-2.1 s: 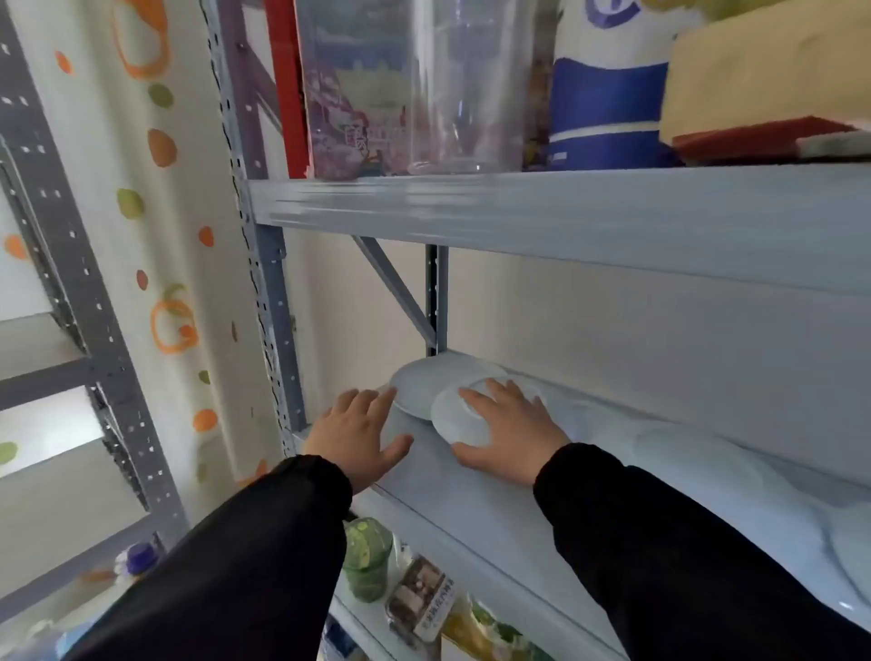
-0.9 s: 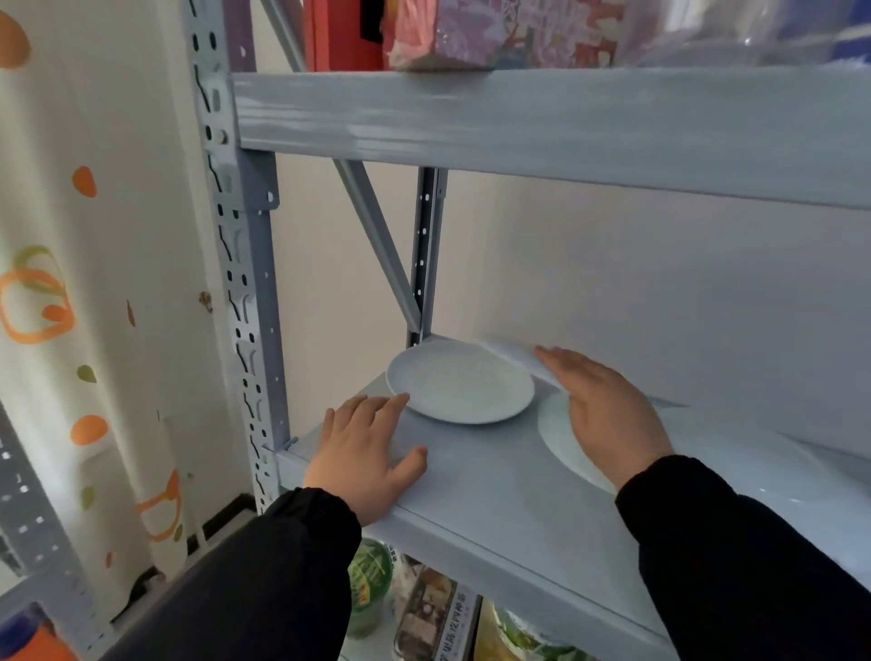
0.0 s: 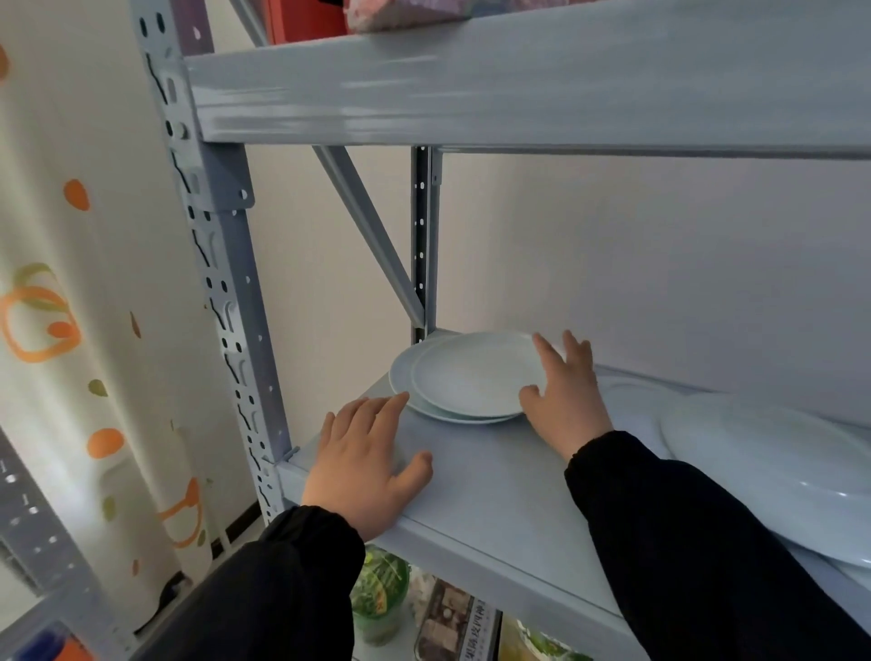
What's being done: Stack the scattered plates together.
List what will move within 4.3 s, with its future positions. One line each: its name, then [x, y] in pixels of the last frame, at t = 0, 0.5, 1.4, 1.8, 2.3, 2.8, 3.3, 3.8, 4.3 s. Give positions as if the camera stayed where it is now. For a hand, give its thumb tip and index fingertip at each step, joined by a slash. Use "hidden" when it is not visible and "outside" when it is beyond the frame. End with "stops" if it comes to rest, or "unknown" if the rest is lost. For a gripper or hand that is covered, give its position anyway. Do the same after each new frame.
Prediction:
pale blue-white plate: [486, 373] [517, 380] stops
pale blue-white plate: [783, 470] [783, 470] [783, 470] [783, 470] [783, 470] [783, 470] [751, 443] [669, 320] [477, 312]
left hand: [423, 448]/[404, 390] [423, 447]/[402, 389] [418, 449]/[397, 387] [457, 455]/[434, 380] [684, 495]/[687, 402] [773, 538]/[790, 459] [698, 477]/[750, 416] [603, 346]/[612, 344] [438, 358]/[445, 338]
right hand: [533, 386]/[537, 336] [485, 405]/[502, 349] [582, 464]/[589, 383] [723, 508]/[716, 412] [842, 536]/[830, 432] [835, 537]/[819, 433] [829, 534]/[828, 429] [731, 485]/[790, 373] [552, 451]/[552, 370]

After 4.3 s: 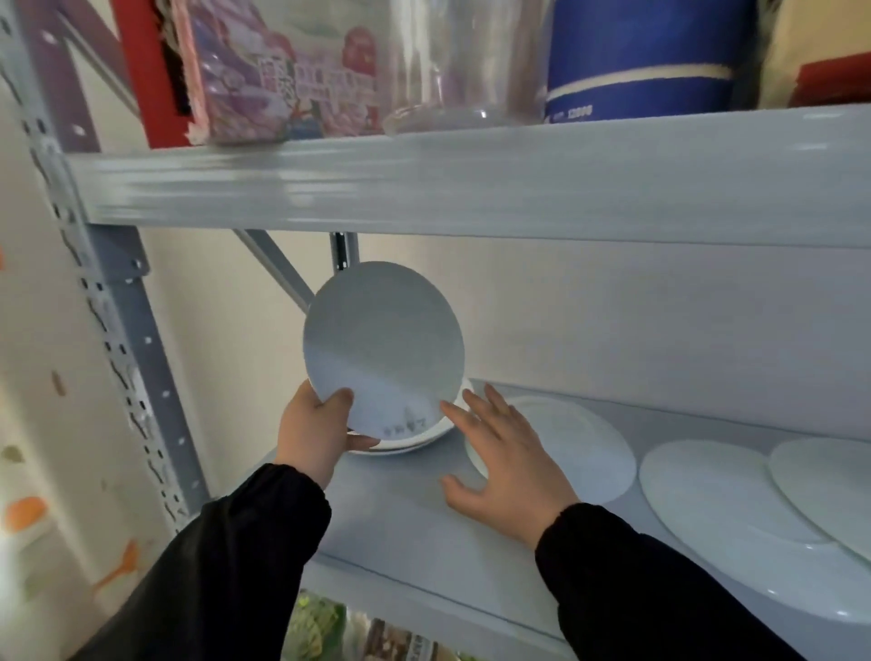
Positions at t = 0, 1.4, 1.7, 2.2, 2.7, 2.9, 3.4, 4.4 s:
pale blue-white plate: [384, 350] [364, 404] stops
pale blue-white plate: [561, 447] [561, 447] [561, 447] [561, 447] [561, 447] [536, 466] [501, 545] [527, 430]
left hand: [343, 397]/[351, 377] [347, 422]/[334, 389] [358, 431]/[355, 400] [377, 453]/[389, 429] [392, 490]/[407, 469] [393, 505]/[403, 481] [397, 507]/[400, 472] [388, 498]/[392, 469]
right hand: [445, 474]/[443, 399] [469, 463]/[470, 398] [475, 469]/[473, 410] [522, 492]/[512, 431] [501, 503]/[514, 437] [493, 517]/[511, 452] [482, 656]/[522, 567] [591, 428]/[565, 390]

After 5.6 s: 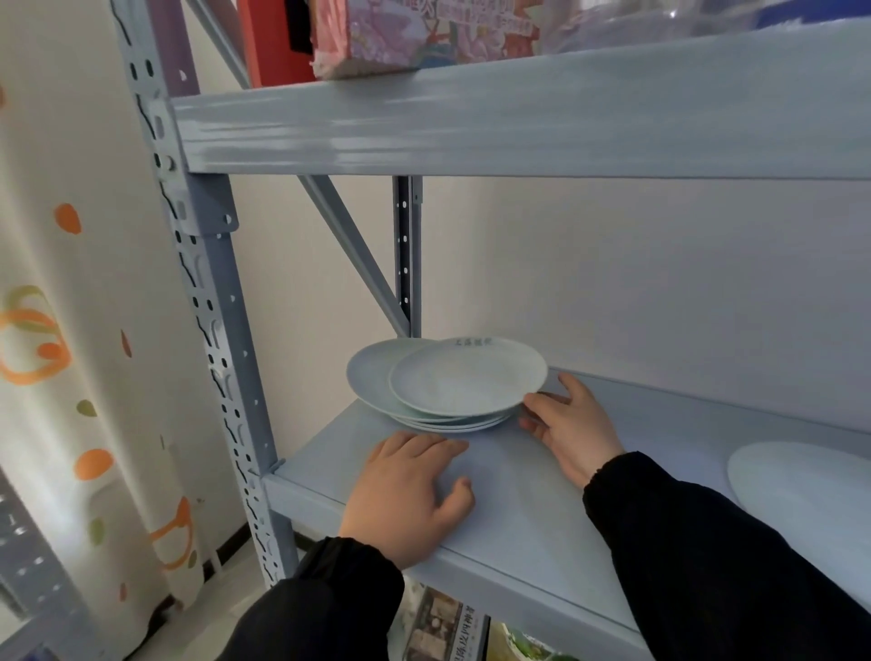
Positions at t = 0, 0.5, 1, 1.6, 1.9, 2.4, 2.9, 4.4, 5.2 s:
pale blue-white plate: outside outside outside outside outside outside outside [702, 423] [731, 496]
left hand: [463, 476]/[463, 444] [461, 476]/[462, 443] [456, 474]/[457, 440] [461, 482]/[457, 443] [594, 498]/[580, 454] outside outside [698, 497]/[654, 424] [738, 513]/[685, 453]
right hand: [524, 395]/[557, 374] [515, 403]/[532, 362] [558, 449]/[569, 387] [664, 513]/[658, 429] [845, 573]/[802, 466] outside outside outside outside

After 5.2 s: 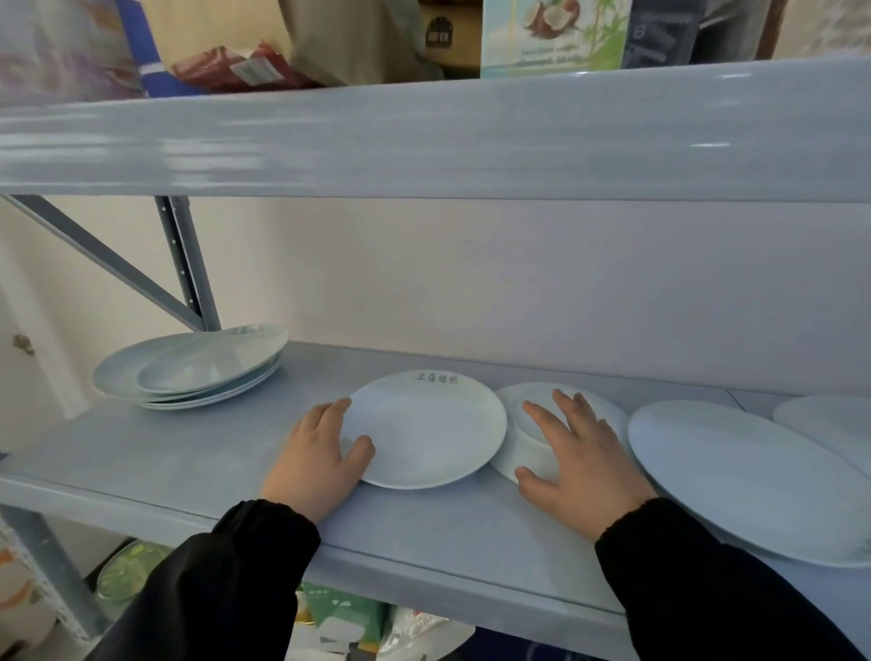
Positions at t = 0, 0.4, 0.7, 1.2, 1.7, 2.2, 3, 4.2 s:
pale blue-white plate: [558, 433] [558, 433] [558, 433] [543, 445] [506, 486] [494, 549] [481, 381] [414, 424]
left hand: [363, 433]/[347, 397] [395, 463]/[397, 429] [403, 481]/[403, 447] [348, 428]/[364, 394] [333, 487]/[357, 429] [298, 447]/[320, 416] [262, 441]/[294, 403] [271, 448]/[298, 413]
right hand: [527, 468]/[526, 399] [519, 483]/[524, 416] [513, 491]/[530, 416] [486, 503]/[519, 441] [440, 588]/[494, 474] [490, 638]/[472, 533] [527, 412]/[527, 396] [464, 449]/[506, 397]

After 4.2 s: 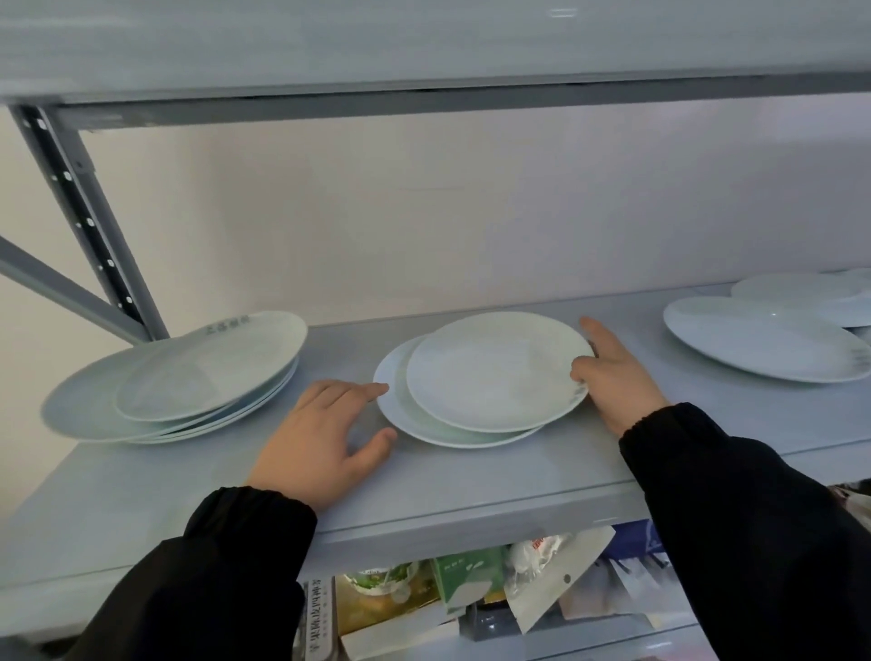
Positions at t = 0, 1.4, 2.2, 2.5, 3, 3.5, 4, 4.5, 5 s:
pale blue-white plate: [499, 371] [546, 365] stops
pale blue-white plate: [766, 339] [766, 339] [766, 339] [766, 339] [733, 322] [542, 289] [414, 358] [424, 368] [417, 368]
left hand: [390, 430]/[384, 390] [373, 400]/[373, 372] [716, 355]/[693, 317] [747, 372]/[766, 336] [690, 380]/[724, 360] [511, 343]/[533, 325] [384, 426]/[409, 404] [428, 432]/[418, 400] [426, 429]/[411, 398]
right hand: [576, 375]/[578, 322] [613, 374]/[590, 343] [821, 368]/[775, 321] [863, 369]/[811, 319] [852, 367]/[819, 296] [700, 362]/[680, 281] [588, 393]/[566, 321] [584, 399]/[561, 334] [586, 393]/[566, 338]

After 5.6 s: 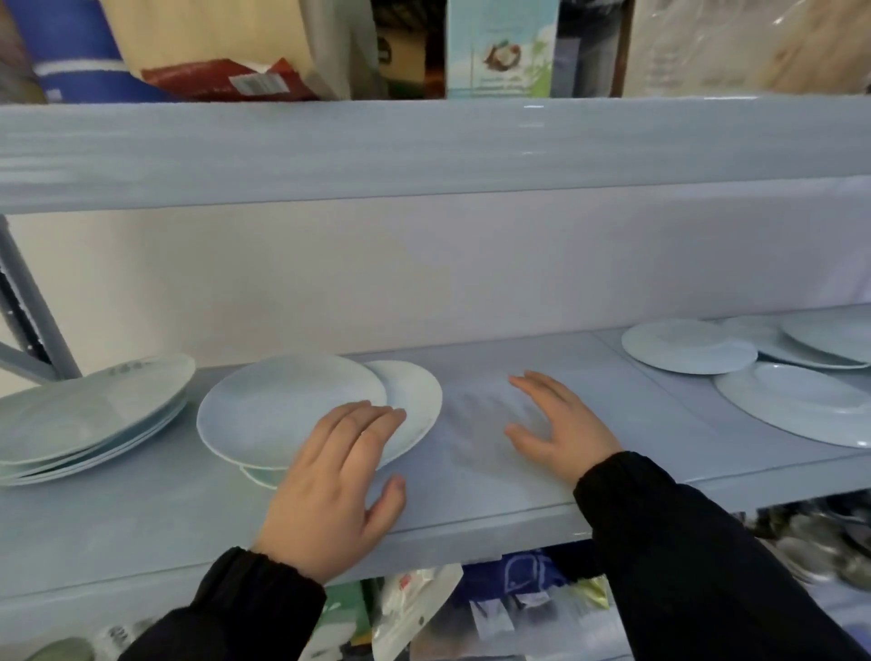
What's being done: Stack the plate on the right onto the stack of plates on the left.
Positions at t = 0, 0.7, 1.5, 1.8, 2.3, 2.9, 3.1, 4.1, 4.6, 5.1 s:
pale blue-white plate: [689, 345] [689, 345] [689, 345] [689, 345] [689, 345] [675, 349] [658, 347] [595, 385] stops
left hand: [394, 469]/[394, 414] [590, 414]/[570, 377] [611, 393]/[597, 357] [610, 391]/[598, 353] [608, 392]/[597, 354] [602, 388]/[590, 354] [598, 386]/[587, 352] [598, 378]/[584, 344] [602, 382]/[593, 348] [599, 384]/[589, 353]
right hand: [508, 427]/[511, 377] [680, 414]/[670, 365] [674, 409]/[672, 362] [669, 418]/[667, 372] [690, 396]/[676, 349] [720, 368]/[675, 343] [708, 355]/[668, 332] [685, 385]/[653, 349] [678, 382]/[645, 369] [659, 377]/[642, 370]

